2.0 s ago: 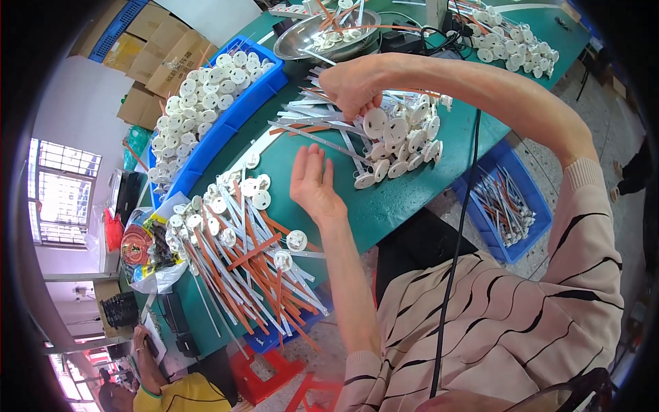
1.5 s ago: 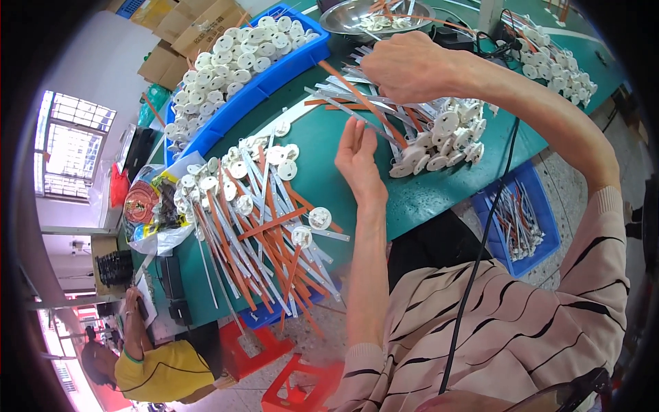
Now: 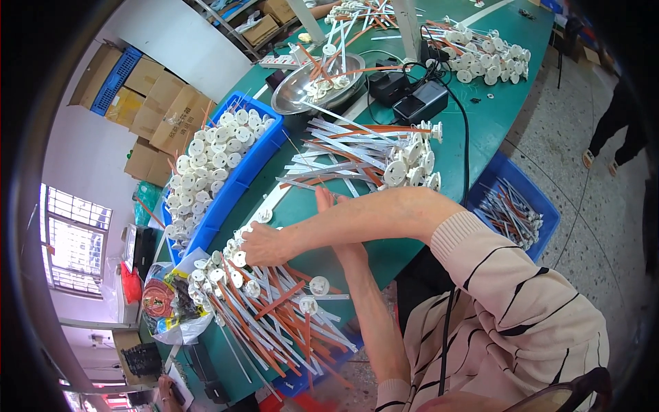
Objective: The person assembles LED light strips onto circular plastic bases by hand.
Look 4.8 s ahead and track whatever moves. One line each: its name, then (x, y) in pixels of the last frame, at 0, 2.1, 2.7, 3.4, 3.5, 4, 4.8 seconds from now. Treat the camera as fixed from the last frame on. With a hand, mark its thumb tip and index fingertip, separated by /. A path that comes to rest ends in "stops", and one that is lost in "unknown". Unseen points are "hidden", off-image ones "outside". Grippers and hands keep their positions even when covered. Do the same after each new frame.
LED strip with round white base: hidden (205, 168) (230, 153) (275, 138) (276, 140) (290, 136) (291, 138)
left hand: (342, 203)/(317, 191) (300, 225)/(286, 209) (301, 227)/(296, 207) (309, 223)/(297, 204) (306, 225)/(294, 204) (310, 226)/(296, 202) (300, 227)/(309, 197)
right hand: (264, 261)/(257, 257) (242, 193)/(235, 190) (282, 202)/(282, 202) (296, 201)/(298, 201) (295, 202)/(297, 202) (307, 202)/(304, 199) (305, 199)/(309, 189)

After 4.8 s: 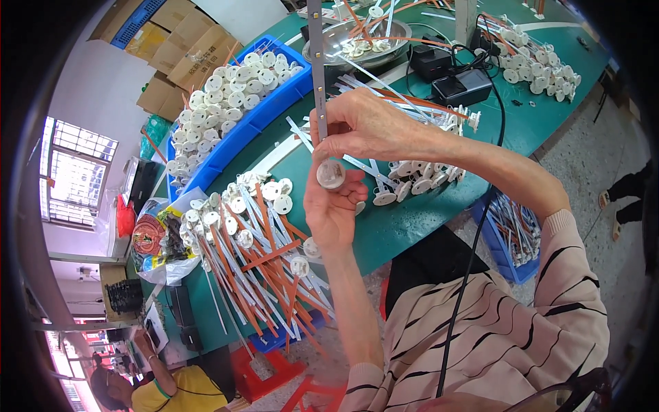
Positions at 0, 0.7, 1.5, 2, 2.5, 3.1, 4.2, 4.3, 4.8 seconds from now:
LED strip with round white base: (319, 88) (323, 81) (329, 89) (313, 98) (324, 99) (311, 87) (289, 97) (302, 88) (333, 91)
left hand: (309, 183)/(324, 153) (321, 180)/(315, 158) (334, 179)/(323, 158) (341, 174)/(328, 158) (343, 177)/(329, 160) (340, 179)/(327, 161) stops
right hand: (321, 154)/(327, 145) (326, 160)/(330, 150) (331, 159)/(336, 153) (334, 170)/(334, 163) (335, 168)/(336, 164) (335, 177)/(336, 165) (325, 178)/(331, 167) (326, 176)/(331, 164) (329, 168)/(333, 163)

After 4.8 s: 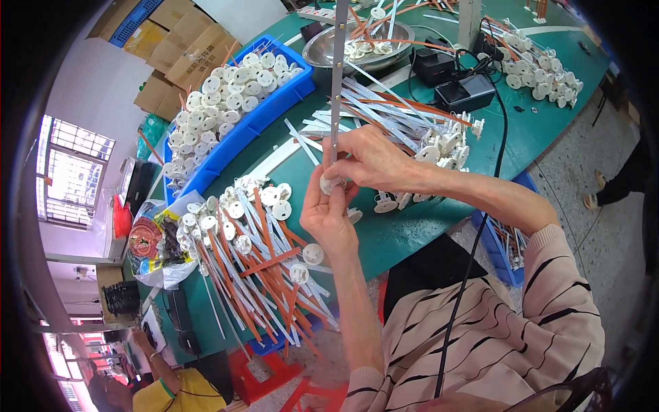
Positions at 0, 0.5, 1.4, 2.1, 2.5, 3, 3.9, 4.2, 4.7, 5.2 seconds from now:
LED strip with round white base: (336, 95) (328, 97) (319, 109) (323, 114) (333, 112) (298, 109) (288, 110) (302, 84) (341, 171) (341, 171)
left hand: (336, 185)/(320, 166) (340, 182)/(324, 165) (339, 183)/(324, 166) (341, 185)/(324, 168) (339, 183)/(322, 169) (338, 182)/(322, 164) (336, 182)/(318, 164) (329, 187)/(308, 167) (337, 190)/(319, 176) (340, 201)/(317, 183)
right hand: (331, 174)/(335, 169) (334, 176)/(337, 170) (329, 180)/(331, 176) (336, 175)/(336, 176) (333, 176)/(335, 175) (331, 175)/(329, 172) (329, 178)/(327, 171) (332, 155)/(333, 142) (377, 161)/(373, 150) (392, 34)/(391, 28)

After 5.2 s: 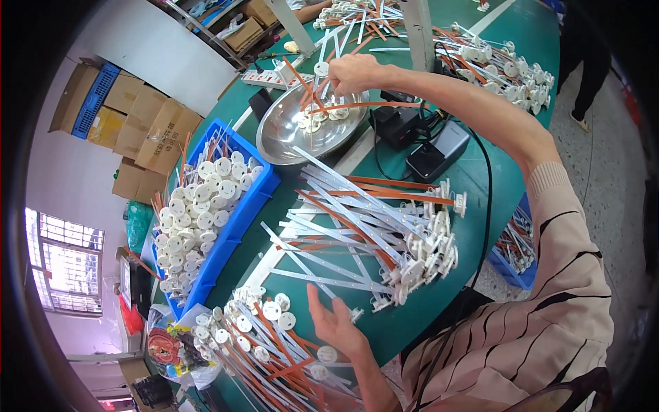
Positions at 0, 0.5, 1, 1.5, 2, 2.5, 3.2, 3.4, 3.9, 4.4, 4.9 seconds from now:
bunch of LED strips with bases: (327, 98) (327, 98) (320, 95) (338, 79) (339, 68) (347, 72) (357, 102) (357, 96) (332, 68) (262, 208) (260, 377)
left hand: (337, 302)/(311, 289) (344, 304)/(318, 291) (348, 307)/(322, 290) (348, 304)/(323, 287) (348, 299)/(324, 286) (350, 298)/(327, 284) (349, 297)/(327, 283) (350, 294)/(327, 281) (348, 290)/(326, 279) (352, 277)/(327, 268) (357, 291)/(331, 277)
right hand: (342, 95)/(339, 87) (346, 102)/(330, 98) (334, 95)/(304, 96) (336, 78)/(338, 77) (335, 74)/(338, 74) (330, 83)/(330, 82) (336, 128)/(339, 115) (341, 108)/(339, 108) (302, 76)/(309, 76) (209, 264)/(223, 254) (215, 384)/(219, 385)

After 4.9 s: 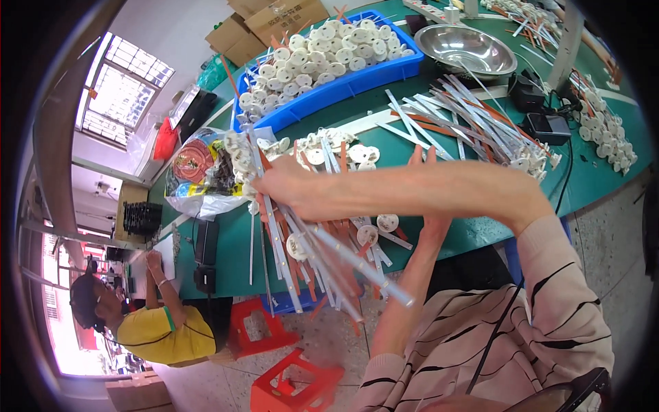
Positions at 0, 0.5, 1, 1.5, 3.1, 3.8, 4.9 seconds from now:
bunch of LED strips with bases: (293, 216) (295, 217) (302, 202) stops
LED strip with round white base: hidden hidden hidden hidden (451, 79) (457, 92) (460, 100)
right hand: (252, 185)/(254, 191) (297, 213)/(296, 211) (330, 193)/(322, 189) (293, 173)/(288, 172) (442, 126)/(441, 125) (439, 136)/(433, 136) (441, 151)/(435, 145)

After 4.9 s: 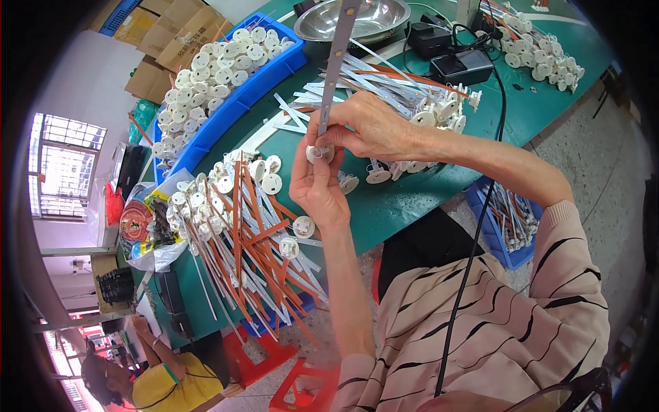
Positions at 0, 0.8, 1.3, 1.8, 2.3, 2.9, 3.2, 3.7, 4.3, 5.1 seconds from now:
LED strip with round white base: (333, 76) (338, 79) (338, 83) (318, 88) (316, 81) (313, 86) (315, 85) (301, 87) (291, 39) (368, 59)
left hand: (317, 152)/(309, 133) (317, 151)/(314, 135) (318, 153)/(313, 138) (320, 159)/(307, 143) (321, 155)/(309, 139) (319, 159)/(305, 145) (318, 158)/(304, 144) (322, 166)/(306, 146) (301, 163)/(274, 153) (310, 154)/(296, 147)
right hand: (325, 141)/(317, 137) (325, 144)/(319, 138) (319, 149)/(314, 145) (326, 145)/(314, 143) (324, 146)/(315, 138) (318, 142)/(312, 141) (316, 141)/(311, 141) (315, 153)/(310, 146) (306, 110)/(305, 100) (398, 75)/(398, 63)

